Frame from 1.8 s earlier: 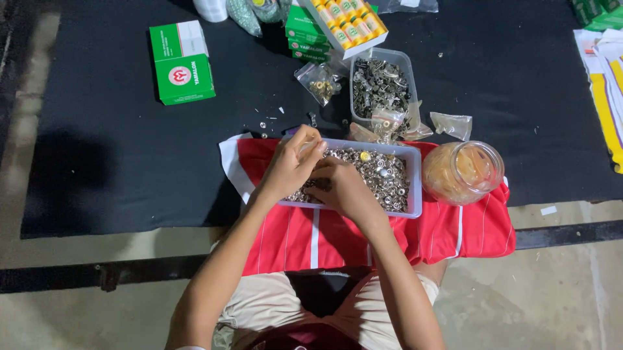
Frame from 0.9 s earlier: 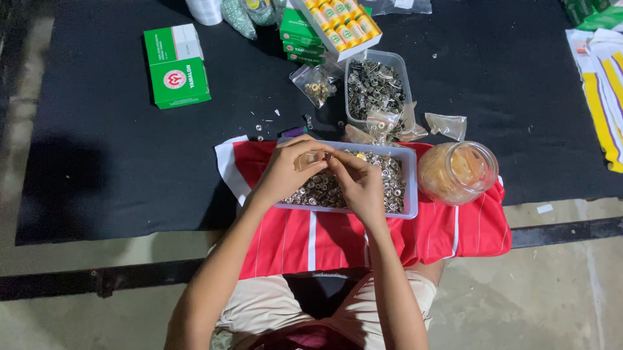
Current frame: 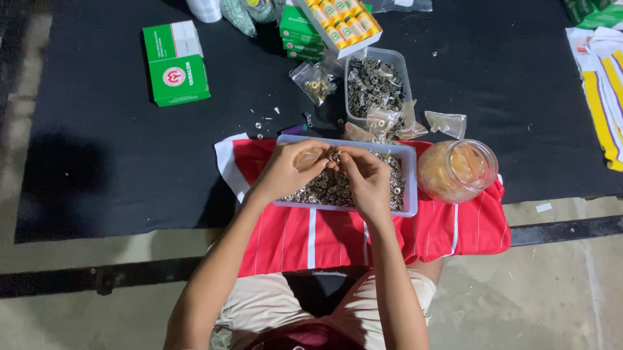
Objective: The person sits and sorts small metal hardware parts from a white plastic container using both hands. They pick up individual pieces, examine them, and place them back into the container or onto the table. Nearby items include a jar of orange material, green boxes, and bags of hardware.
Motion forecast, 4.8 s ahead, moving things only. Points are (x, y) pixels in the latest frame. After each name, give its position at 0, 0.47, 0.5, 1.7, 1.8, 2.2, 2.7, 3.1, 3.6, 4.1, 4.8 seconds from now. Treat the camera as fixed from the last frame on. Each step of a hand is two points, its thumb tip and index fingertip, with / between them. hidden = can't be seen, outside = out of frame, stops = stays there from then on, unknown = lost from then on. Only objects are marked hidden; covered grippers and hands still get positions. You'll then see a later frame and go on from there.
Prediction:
small brownish clear plastic bag: (308, 158) (304, 152) (303, 151) (300, 153) (303, 153) (314, 162) (310, 163) (316, 150) (318, 158) (322, 158) (323, 162)
left hand: (328, 164)/(336, 150) (324, 155)/(329, 142) (324, 155)/(329, 142) (324, 159)/(324, 148) (324, 158)/(326, 148) (318, 170)/(329, 160) (319, 172)/(334, 142) (326, 158)/(324, 159) (333, 170)/(328, 157) (324, 171)/(324, 160) (325, 173)/(330, 160)
right hand: (343, 155)/(338, 147) (339, 155)/(336, 148) (339, 155)/(336, 148) (331, 164)/(332, 155) (334, 161)/(338, 153) (331, 162)/(332, 155) (314, 172)/(313, 167) (367, 179)/(377, 164) (345, 171)/(344, 157) (349, 177)/(345, 161) (342, 183)/(342, 162)

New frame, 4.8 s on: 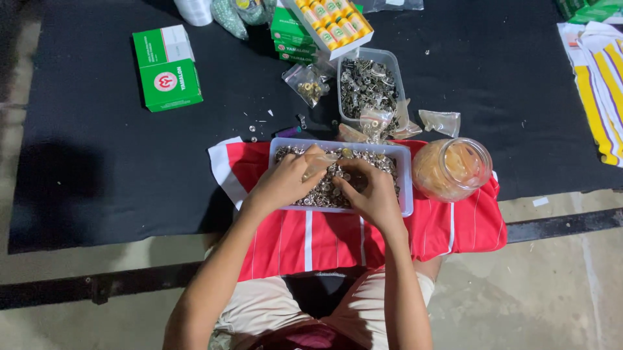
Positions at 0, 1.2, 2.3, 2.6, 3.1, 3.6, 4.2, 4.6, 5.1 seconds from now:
small brownish clear plastic bag: (318, 164) (319, 173) (317, 173) (317, 172) (321, 183) stops
left hand: (321, 175)/(325, 162) (324, 183)/(329, 169) (321, 177)/(327, 174) (321, 172)/(329, 170) (328, 188)/(327, 189) (326, 177)/(334, 178) (329, 178)/(336, 173) (323, 185)/(328, 182) (324, 185)/(326, 179)
right hand: (338, 184)/(337, 164) (341, 184)/(338, 171) (341, 185)/(337, 178) (350, 175)/(350, 170) (350, 175)/(347, 168) (360, 175)/(357, 170) (349, 177)/(354, 166) (343, 192)/(335, 188) (337, 191)/(334, 183)

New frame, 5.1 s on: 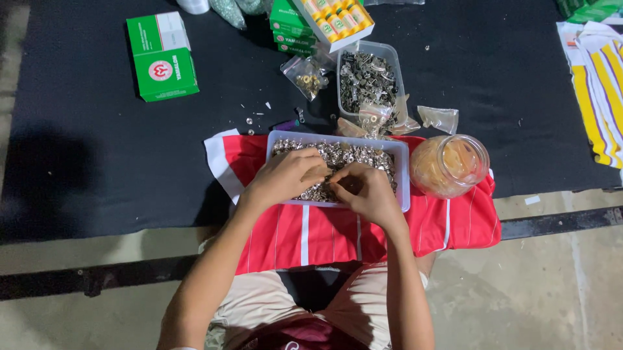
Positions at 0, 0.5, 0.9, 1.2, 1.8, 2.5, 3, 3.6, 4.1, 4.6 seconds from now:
small brownish clear plastic bag: (316, 173) (310, 169) (308, 161) (312, 162) (314, 171) (314, 169) (295, 141) (314, 145) (316, 161) (312, 144)
left hand: (321, 179)/(323, 174) (326, 172)/(330, 168) (324, 170)/(330, 157) (331, 180)/(331, 148) (326, 185)/(329, 158) (323, 186)/(333, 157) (311, 139)/(311, 137) (315, 153)/(325, 130) (325, 171)/(332, 146) (318, 149)/(320, 144)
right hand: (333, 186)/(331, 178) (337, 177)/(335, 169) (330, 171)/(331, 161) (342, 165)/(345, 157) (329, 172)/(332, 164) (333, 171)/(331, 166) (319, 175)/(323, 162) (334, 164)/(333, 159) (336, 162)/(335, 151) (327, 171)/(334, 150)

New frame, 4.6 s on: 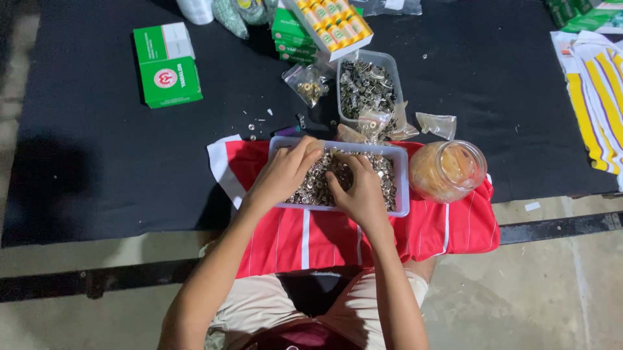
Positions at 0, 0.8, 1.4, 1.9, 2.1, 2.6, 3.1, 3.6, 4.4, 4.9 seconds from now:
small brownish clear plastic bag: (313, 149) (290, 138) (294, 137) (312, 149) (311, 148) (310, 154) (305, 153) (303, 156) (288, 147) (295, 150)
left hand: (319, 154)/(322, 150) (280, 130)/(296, 123) (292, 135)/(304, 127) (315, 153)/(322, 147) (314, 151)/(322, 145) (322, 155)/(324, 139) (318, 157)/(323, 138) (321, 163)/(325, 148) (312, 144)/(308, 142) (314, 152)/(315, 149)
right hand: (327, 176)/(335, 156) (294, 202)/(312, 152) (308, 181)/(300, 163) (357, 188)/(352, 166) (361, 194)/(363, 175) (332, 172)/(333, 168) (321, 163)/(324, 151) (322, 167)/(331, 157) (317, 162)/(313, 151) (321, 163)/(322, 158)

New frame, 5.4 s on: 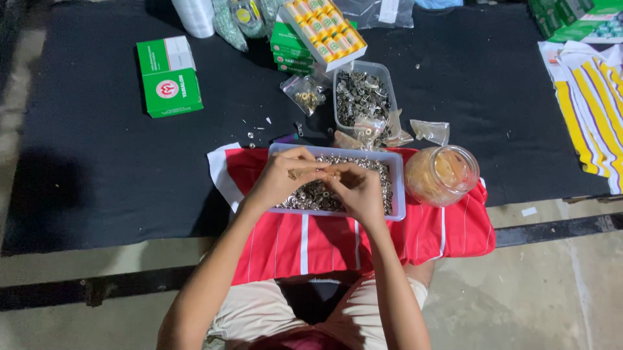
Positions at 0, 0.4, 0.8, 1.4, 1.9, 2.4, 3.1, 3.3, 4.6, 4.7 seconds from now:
small brownish clear plastic bag: (303, 173) (298, 171) (304, 172) (307, 182) (309, 180) (306, 184) (318, 170) (318, 173) (304, 141) (304, 142)
left hand: (324, 175)/(328, 167) (323, 182)/(321, 163) (327, 189)/(324, 165) (325, 205)/(326, 173) (328, 207)/(330, 165) (321, 211)/(330, 166) (313, 184)/(329, 152) (318, 192)/(331, 161) (305, 152)/(308, 145) (307, 150)/(307, 142)
right hand: (321, 179)/(322, 168) (319, 184)/(318, 175) (325, 179)/(322, 172) (318, 185)/(309, 179) (328, 186)/(317, 170) (315, 185)/(310, 183) (333, 169)/(334, 168) (326, 172)/(331, 174) (339, 185)/(335, 176) (335, 202)/(334, 198)

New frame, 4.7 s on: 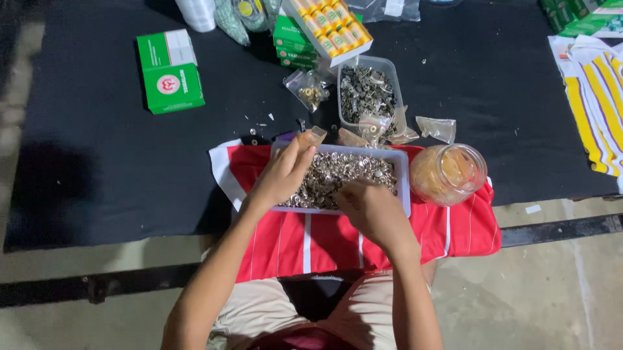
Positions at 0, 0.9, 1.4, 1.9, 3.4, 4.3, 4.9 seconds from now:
small brownish clear plastic bag: (310, 140) (310, 144) (320, 160) (325, 175) (328, 176) (325, 167) (322, 171)
left hand: (312, 148)/(312, 139) (308, 159)/(305, 144) (325, 175)/(329, 157) (319, 187)/(334, 160) (335, 182)/(338, 165) (328, 185)/(323, 160) (321, 183)/(328, 167)
right hand: (339, 202)/(339, 197) (334, 180)/(338, 158) (329, 191)/(329, 163) (336, 187)/(337, 175) (352, 171)/(353, 170) (335, 185)/(337, 175) (340, 177)/(337, 168)

